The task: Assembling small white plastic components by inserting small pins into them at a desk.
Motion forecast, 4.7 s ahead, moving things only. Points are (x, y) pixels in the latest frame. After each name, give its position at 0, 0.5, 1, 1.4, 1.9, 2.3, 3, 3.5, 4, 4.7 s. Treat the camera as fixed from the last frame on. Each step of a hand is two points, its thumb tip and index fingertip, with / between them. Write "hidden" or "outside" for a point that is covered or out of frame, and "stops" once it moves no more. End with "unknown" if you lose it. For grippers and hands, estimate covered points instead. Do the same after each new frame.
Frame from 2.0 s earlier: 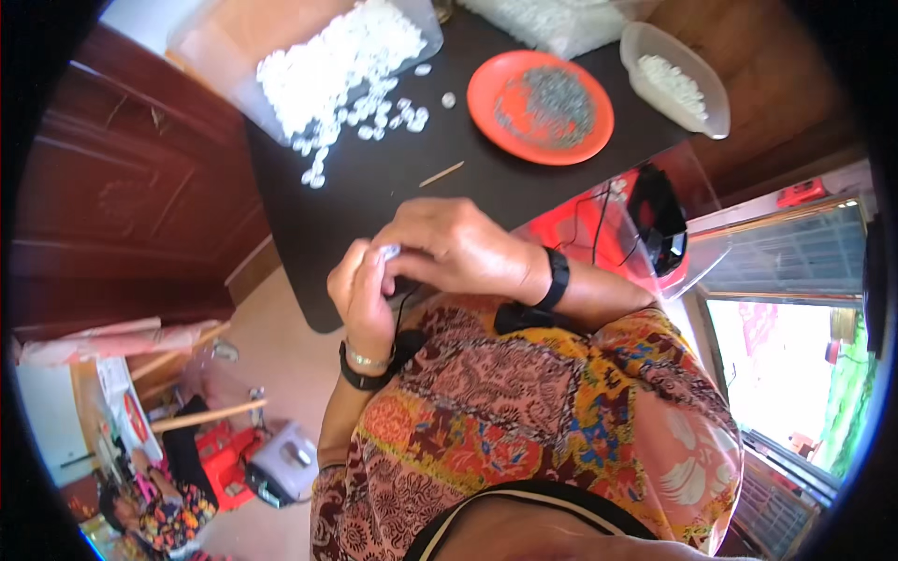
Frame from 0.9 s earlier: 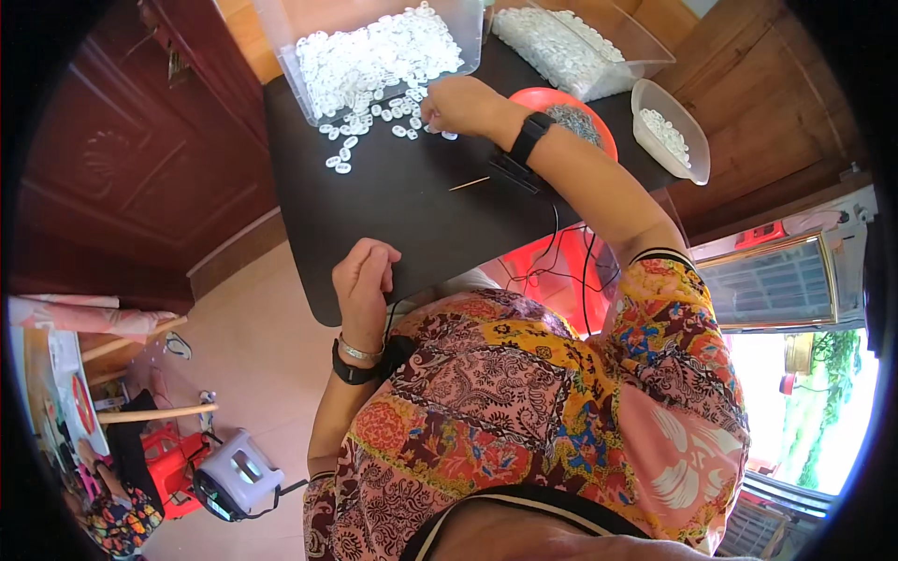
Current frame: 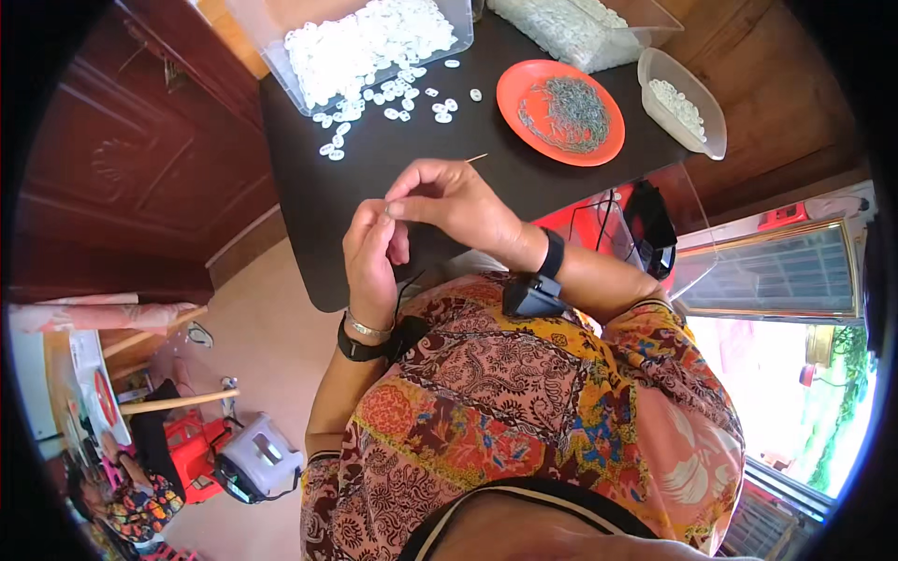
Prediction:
white oval plastic piece: (389, 208) (401, 220) (404, 235) (392, 238) (393, 240) (392, 239) (406, 212) (415, 224) stops
left hand: (383, 213)/(398, 216) (390, 218)/(401, 229) (403, 237)/(407, 249) (386, 240)/(395, 251) (387, 240)/(394, 251) (387, 241)/(396, 252) (402, 213)/(413, 227) (411, 228)/(415, 240) (406, 233)/(406, 245) (406, 232)/(409, 246)
right hand: (395, 211)/(393, 210) (410, 221)/(410, 218) (424, 232)/(422, 225) (544, 87)/(541, 82) (539, 98)/(542, 93) (536, 71)/(535, 66) (472, 119)/(477, 138) (414, 199)/(430, 217) (412, 210)/(435, 220) (409, 209)/(433, 217)

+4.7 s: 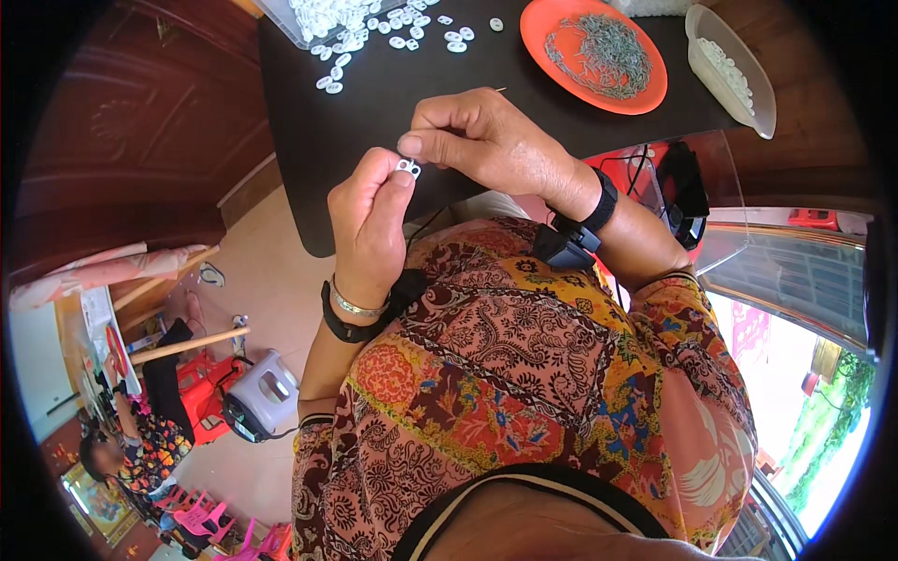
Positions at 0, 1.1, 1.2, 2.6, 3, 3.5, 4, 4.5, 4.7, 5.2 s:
white oval plastic piece: (408, 167) (411, 172) (411, 172) (360, 180) (356, 178) (383, 160) (394, 162) (387, 154) (386, 160) (399, 164)
small metal pin: (413, 160) (418, 163) (418, 162) (362, 169) (357, 168) (386, 148) (398, 150) (389, 144) (386, 148) (401, 154)
white oval plastic piece: (452, 36) (452, 36) (452, 36) (448, 20) (431, 39) (414, 118) (416, 128) (400, 161) (409, 132) (404, 139)
left hand: (402, 173)/(405, 188) (404, 176)/(399, 197) (405, 175)/(400, 196) (355, 182)/(363, 197) (354, 182)/(360, 196) (376, 162)/(386, 177) (389, 166)/(398, 179) (372, 157)/(391, 172) (375, 162)/(390, 174) (394, 168)/(399, 186)
right hand: (405, 147)/(436, 156) (430, 139)/(423, 148) (429, 146)/(421, 152) (459, 35)/(464, 33) (434, 38)/(435, 33) (425, 112)/(411, 107) (429, 127)/(410, 119) (416, 163)/(405, 157) (422, 137)/(415, 134) (422, 135)/(408, 132)

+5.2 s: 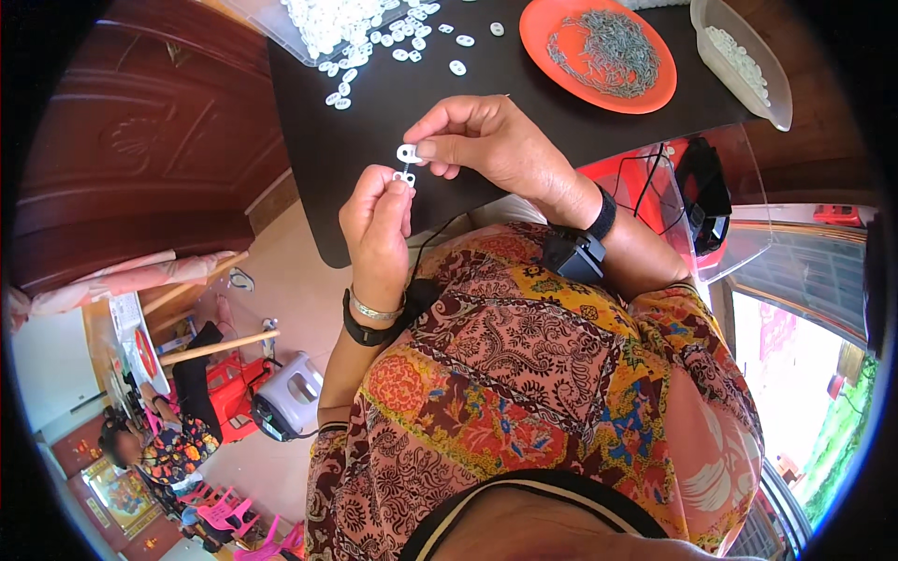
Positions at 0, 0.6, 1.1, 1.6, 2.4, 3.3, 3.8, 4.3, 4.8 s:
white oval plastic piece: (404, 178) (406, 179) (404, 176) (414, 184) (412, 197) (406, 201) hidden hidden hidden
white oval plastic piece: (408, 153) (407, 158) (404, 164) (411, 172) (410, 184) (409, 197) hidden hidden hidden
white oval plastic piece: (445, 28) (445, 28) (445, 28) (445, 28) (445, 28) (445, 28) (445, 28) (409, 75) (370, 134)
left hand: (399, 182)/(406, 200) (403, 183)/(408, 199) (398, 177)/(409, 195) (396, 173)/(419, 189) (386, 182)/(407, 197) (383, 193)/(400, 213) (359, 189)/(375, 196) (370, 189)/(383, 197) (363, 184)/(388, 189)
right hand: (423, 149)/(409, 147) (422, 156)/(411, 153) (417, 183)/(405, 164) (420, 198)/(403, 167) (415, 209)/(397, 178) (411, 209)/(401, 189) unknown

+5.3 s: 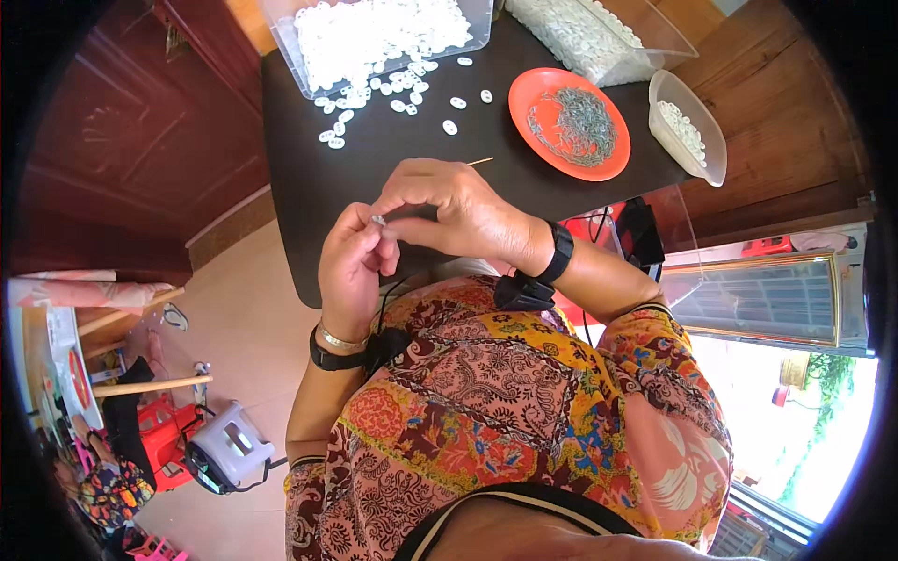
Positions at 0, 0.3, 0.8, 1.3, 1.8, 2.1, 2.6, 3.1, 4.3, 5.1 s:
white oval plastic piece: (379, 220) (384, 226) (377, 225) (383, 226) (391, 214) (420, 221) (423, 226) (422, 228) (369, 234) (382, 208)
small metal pin: hidden hidden hidden hidden hidden hidden (415, 220) hidden (375, 222) (375, 199)
white oval plastic piece: (449, 126) (449, 126) (449, 126) (449, 126) (449, 126) (449, 126) (449, 126) (449, 126) (440, 124) (389, 206)
left hand: (370, 220)/(381, 227) (377, 231)/(384, 237) (371, 224)/(376, 236) (375, 227)/(377, 240) (384, 216)/(388, 229) (404, 224)/(407, 239) (405, 232)/(402, 248) (406, 231)/(406, 246) (368, 232)/(374, 244) (362, 212)/(378, 216)
right hand: (395, 228)/(382, 214) (401, 232)/(388, 221) (555, 97)/(558, 92) (557, 98)/(557, 96) (546, 101)/(540, 95) (461, 174)/(453, 180) (422, 207)/(416, 216) (417, 220)/(419, 223) (440, 128)/(435, 121) (400, 208)/(386, 201)

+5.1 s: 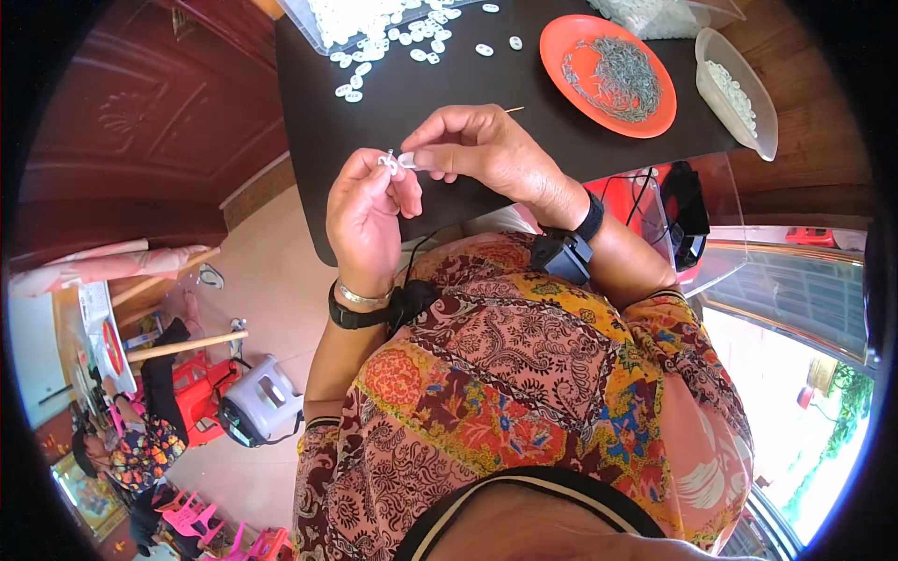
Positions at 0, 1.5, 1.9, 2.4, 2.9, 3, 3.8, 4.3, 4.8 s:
white oval plastic piece: (389, 163) (404, 175) (408, 173) (405, 183) (413, 186) (415, 187) hidden hidden hidden
small metal pin: (390, 153) (406, 166) hidden hidden hidden hidden hidden hidden hidden
left hand: (376, 167)/(394, 171) (398, 177)/(408, 190) (401, 176)/(410, 191) (395, 172)/(414, 179) (391, 169)/(412, 187) (391, 173)/(413, 192) (391, 192)/(411, 212) (361, 189)/(389, 204) (375, 188)/(397, 205)
right hand: (418, 161)/(403, 154) (423, 151)/(411, 144) (420, 159)/(410, 150) (419, 188)/(408, 165) (418, 195)/(404, 164) (419, 199)/(405, 168) (417, 210)/(408, 192) outside (489, 29)/(490, 21)

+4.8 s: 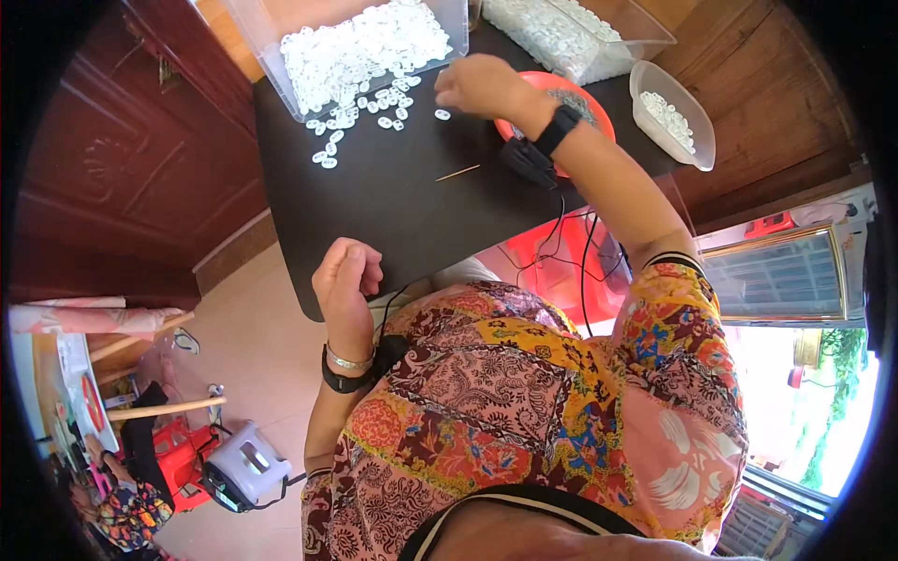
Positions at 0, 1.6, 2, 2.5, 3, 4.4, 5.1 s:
white oval plastic piece: (442, 114) (379, 211) stops
white oval plastic piece: hidden hidden hidden (385, 189) (417, 227) (394, 222) (409, 228)
left hand: (355, 247)/(374, 262) (379, 214)/(370, 228) (364, 212)/(359, 212) (386, 208)/(395, 211) (412, 231)/(421, 243) (396, 225)/(408, 237) (411, 228)/(419, 245)
right hand: (445, 93)/(446, 86) (397, 129)/(396, 124) (404, 125)/(402, 122) (392, 184)/(387, 180) (437, 211)/(430, 206) (551, 88)/(549, 81) (429, 210)/(424, 221)

